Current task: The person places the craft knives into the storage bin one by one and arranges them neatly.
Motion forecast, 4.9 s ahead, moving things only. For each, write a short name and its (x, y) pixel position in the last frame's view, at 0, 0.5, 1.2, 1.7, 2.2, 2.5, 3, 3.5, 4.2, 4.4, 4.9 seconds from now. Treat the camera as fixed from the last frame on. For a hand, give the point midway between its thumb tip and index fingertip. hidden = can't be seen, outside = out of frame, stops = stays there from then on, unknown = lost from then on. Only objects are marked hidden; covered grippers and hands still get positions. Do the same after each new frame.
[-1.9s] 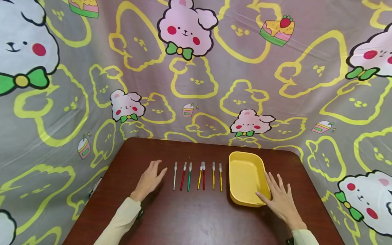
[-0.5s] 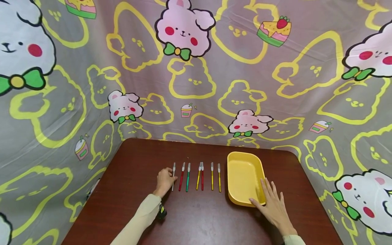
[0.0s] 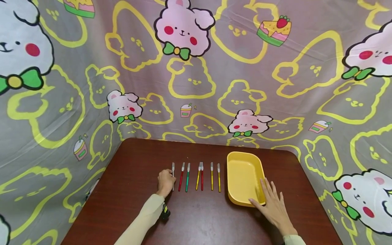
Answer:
silver craft knife: (173, 176) (173, 175) (185, 171) (201, 173) (218, 174) (226, 176) (240, 180) (249, 185) (252, 188) stops
left hand: (174, 175) (173, 174) (185, 171) (201, 173) (217, 175) (226, 176) (240, 180) (248, 185) unknown

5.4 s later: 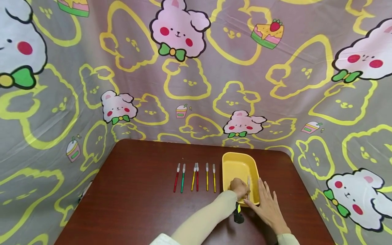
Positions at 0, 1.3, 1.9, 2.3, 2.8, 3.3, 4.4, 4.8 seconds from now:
left hand: (248, 191) (228, 175) (207, 176) (195, 175) (184, 177) (177, 176) stops

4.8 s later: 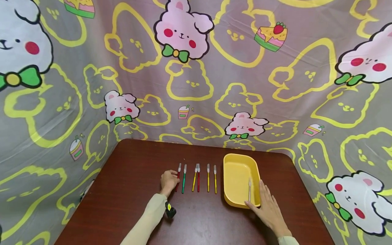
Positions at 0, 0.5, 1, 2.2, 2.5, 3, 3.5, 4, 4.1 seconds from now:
red craft knife: (178, 178) (177, 178) (177, 176) (194, 174) (200, 174) (214, 177) (225, 180) (234, 180) (236, 182)
left hand: (177, 178) (177, 178) (179, 176) (193, 174) (200, 174) (214, 178) (225, 181) (234, 182) (236, 182)

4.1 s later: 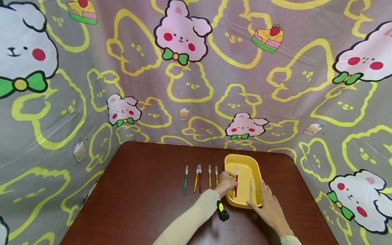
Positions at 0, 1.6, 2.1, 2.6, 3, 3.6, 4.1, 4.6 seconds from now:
red craft knife: (236, 182) hidden (247, 189) stops

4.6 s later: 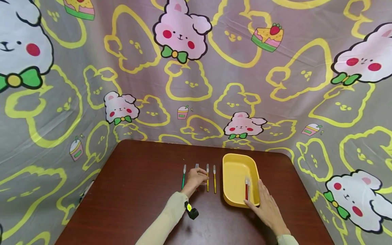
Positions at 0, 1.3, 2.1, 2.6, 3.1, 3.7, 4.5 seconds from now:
green craft knife: (184, 179) (184, 179) (184, 179) (183, 179) (184, 179) (189, 177) (202, 173)
left hand: (207, 177) (185, 178) (184, 179) (183, 180) (184, 180) (189, 176) (202, 174)

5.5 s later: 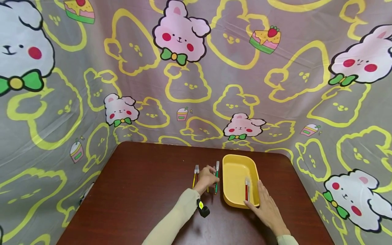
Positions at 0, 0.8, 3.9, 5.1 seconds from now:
green craft knife: (217, 177) (230, 181) (244, 189) (245, 190)
left hand: (217, 178) (230, 182) (245, 187) (228, 178)

